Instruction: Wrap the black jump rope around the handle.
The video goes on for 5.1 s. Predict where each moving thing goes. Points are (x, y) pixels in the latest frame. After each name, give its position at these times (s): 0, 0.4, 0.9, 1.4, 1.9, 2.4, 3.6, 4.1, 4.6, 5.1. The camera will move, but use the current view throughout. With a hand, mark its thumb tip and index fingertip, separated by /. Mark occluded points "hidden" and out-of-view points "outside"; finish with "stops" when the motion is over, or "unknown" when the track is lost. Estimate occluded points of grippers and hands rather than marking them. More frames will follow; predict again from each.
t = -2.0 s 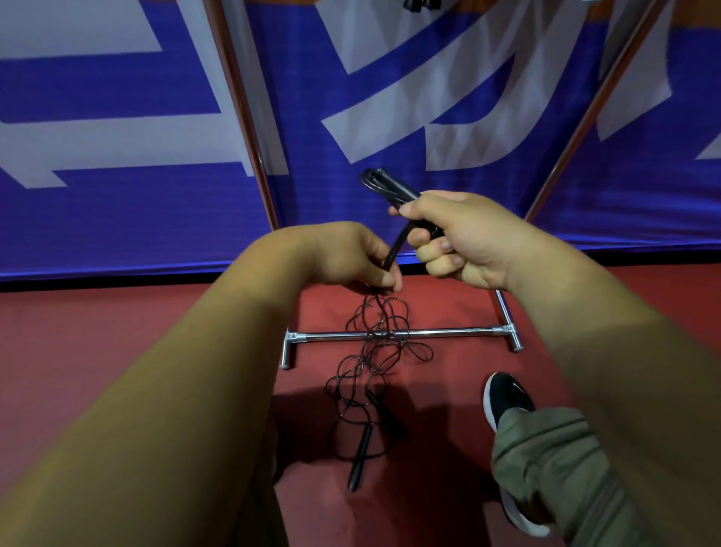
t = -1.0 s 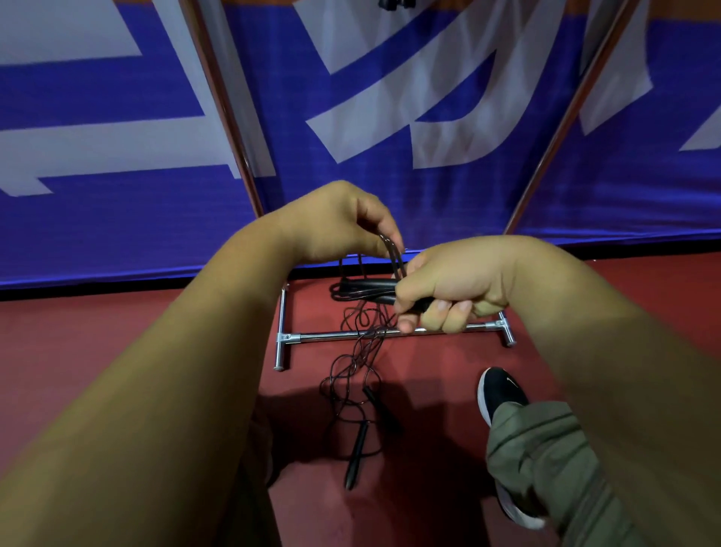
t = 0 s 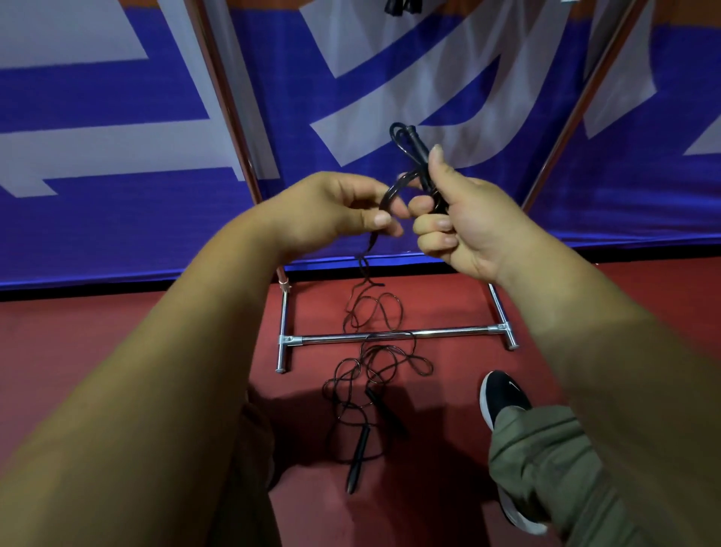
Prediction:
black jump rope: (422, 175) (409, 189) (390, 205) (392, 289) (411, 218) (424, 182) (402, 196) (396, 213) (405, 216) (405, 220)
left hand: (383, 223)/(398, 217) (390, 236)/(371, 249) (384, 224)/(388, 229) (384, 250)/(404, 236) (391, 251)/(380, 242) (381, 239)/(401, 229) (391, 260)/(381, 263) (371, 191)/(380, 196) (373, 183)/(382, 185) (380, 185)/(388, 194)
right hand: (431, 148)/(406, 182) (405, 187)/(409, 204) (396, 227)/(410, 230) (409, 310)/(404, 304) (415, 238)/(412, 241) (431, 153)/(414, 193) (405, 209)/(420, 211) (390, 235)/(392, 232) (393, 217)/(374, 237) (394, 226)/(377, 237)

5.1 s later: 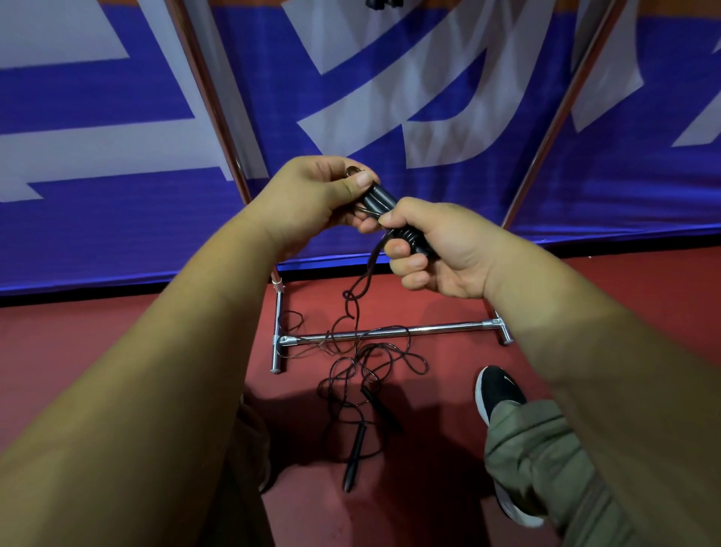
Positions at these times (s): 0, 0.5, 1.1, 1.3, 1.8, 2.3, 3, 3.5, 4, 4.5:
black jump rope: (392, 217) (381, 222) (382, 225) (383, 221) (402, 198) (382, 231) (404, 255) (412, 192) (423, 172) (409, 194)
left hand: (366, 182)/(374, 191) (354, 192)/(367, 202) (361, 192)/(368, 207) (363, 184)/(374, 205) (374, 268)/(386, 267) (374, 237)/(373, 229) (372, 264)/(390, 256) (386, 207)/(382, 231) (381, 205)/(398, 194) (374, 235)/(382, 234)
right hand: (380, 224)/(363, 234) (380, 243)/(377, 245) (376, 243)/(370, 254) (376, 237)/(369, 248) (394, 212)/(404, 215) (387, 252)/(403, 265) (407, 272)/(406, 267) (397, 200)/(392, 194) (416, 138)/(391, 173) (404, 177)/(408, 196)

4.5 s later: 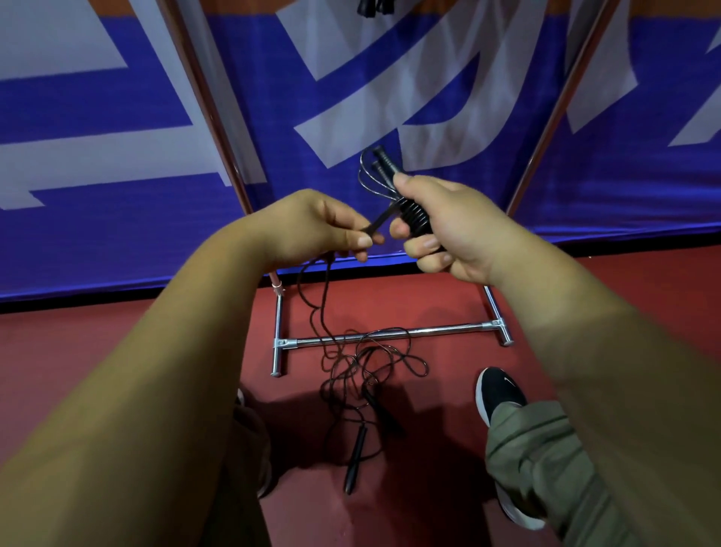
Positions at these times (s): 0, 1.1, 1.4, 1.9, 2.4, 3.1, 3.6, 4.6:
black jump rope: (402, 197) (375, 290) (401, 249) (407, 201) (417, 184) (400, 200) (376, 267) (405, 219)
left hand: (369, 238)/(377, 238) (372, 243)/(374, 229) (367, 256)/(385, 238) (381, 200)/(374, 235) (387, 191)/(375, 228) (368, 248)/(373, 253) (363, 237)/(373, 230) (374, 229)/(377, 226)
right hand: (397, 181)/(401, 200) (374, 308)/(389, 307) (408, 259)/(408, 259) (396, 197)/(387, 205) (419, 142)/(405, 188) (397, 175)/(395, 203) (359, 254)/(397, 301) (405, 200)/(396, 221)

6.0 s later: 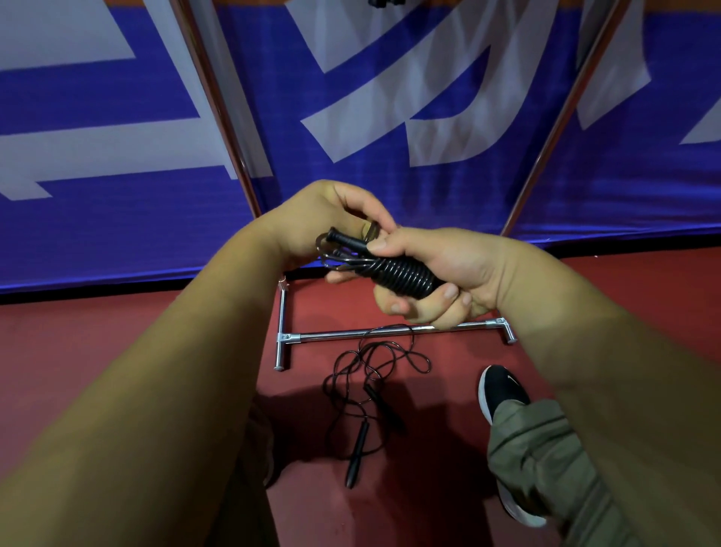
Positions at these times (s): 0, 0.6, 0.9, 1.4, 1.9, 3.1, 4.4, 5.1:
black jump rope: (390, 268) (406, 261) (399, 250) (398, 234) (409, 221) (393, 257) (407, 234) (425, 217)
left hand: (372, 240)/(386, 235) (366, 236)/(384, 224) (366, 244)/(361, 231) (372, 211)/(371, 233) (392, 207)/(399, 226) (361, 253)/(371, 249) (384, 241)/(368, 257) (382, 207)/(401, 213)
right hand: (373, 248)/(393, 310) (376, 234)/(387, 258) (376, 214)/(374, 244) (384, 192)/(380, 229) (394, 177)/(397, 222) (370, 230)/(363, 286) (397, 203)/(393, 225) (412, 182)/(397, 209)

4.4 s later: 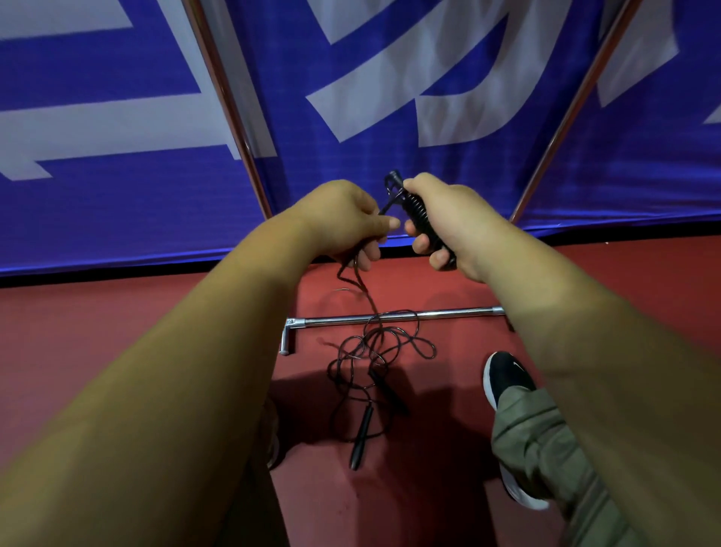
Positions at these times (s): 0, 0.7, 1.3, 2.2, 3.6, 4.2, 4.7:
black jump rope: (417, 214) (436, 197) (411, 211) (416, 221) (417, 224) (423, 215) (436, 204)
left hand: (393, 221)/(376, 239) (392, 186)/(411, 191) (383, 225)/(383, 231) (379, 181)/(392, 171) (381, 185)/(398, 194) (380, 176)/(396, 189) (382, 172)/(399, 237)
right hand: (407, 181)/(403, 205) (424, 159)/(407, 188) (398, 182)/(392, 218) (389, 183)/(380, 216) (386, 183)/(370, 225) (397, 175)/(388, 216) (412, 171)/(410, 203)

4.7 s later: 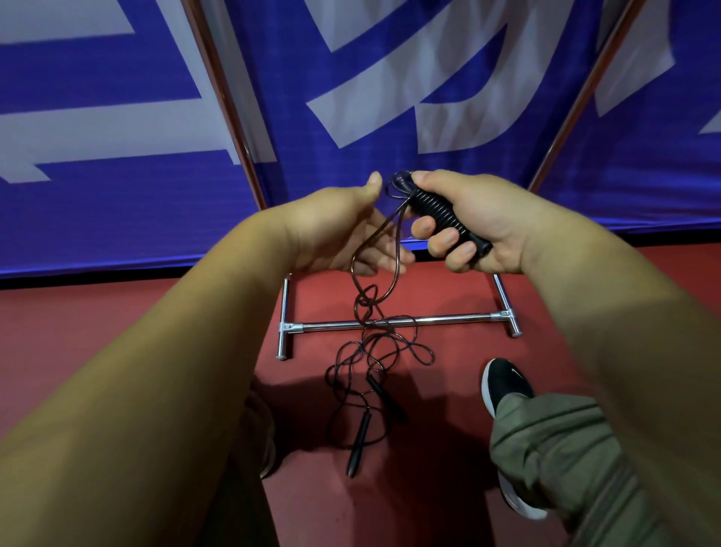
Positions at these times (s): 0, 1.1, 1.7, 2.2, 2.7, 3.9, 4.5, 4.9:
black jump rope: (435, 212) (426, 231) (415, 278) (417, 244) (428, 218) (473, 203) (438, 205) (439, 206)
left hand: (382, 179)/(398, 244) (391, 230)/(396, 235) (385, 238)/(397, 228) (387, 251)/(375, 234) (395, 165)/(401, 202) (336, 271)/(346, 225) (388, 235)/(399, 234) (396, 255)/(401, 245)
right hand: (412, 179)/(409, 210) (393, 202)/(397, 241) (373, 267)/(379, 283) (391, 194)/(388, 230) (418, 171)/(404, 196) (486, 148)/(469, 165) (433, 155)/(423, 180) (426, 157)/(416, 183)

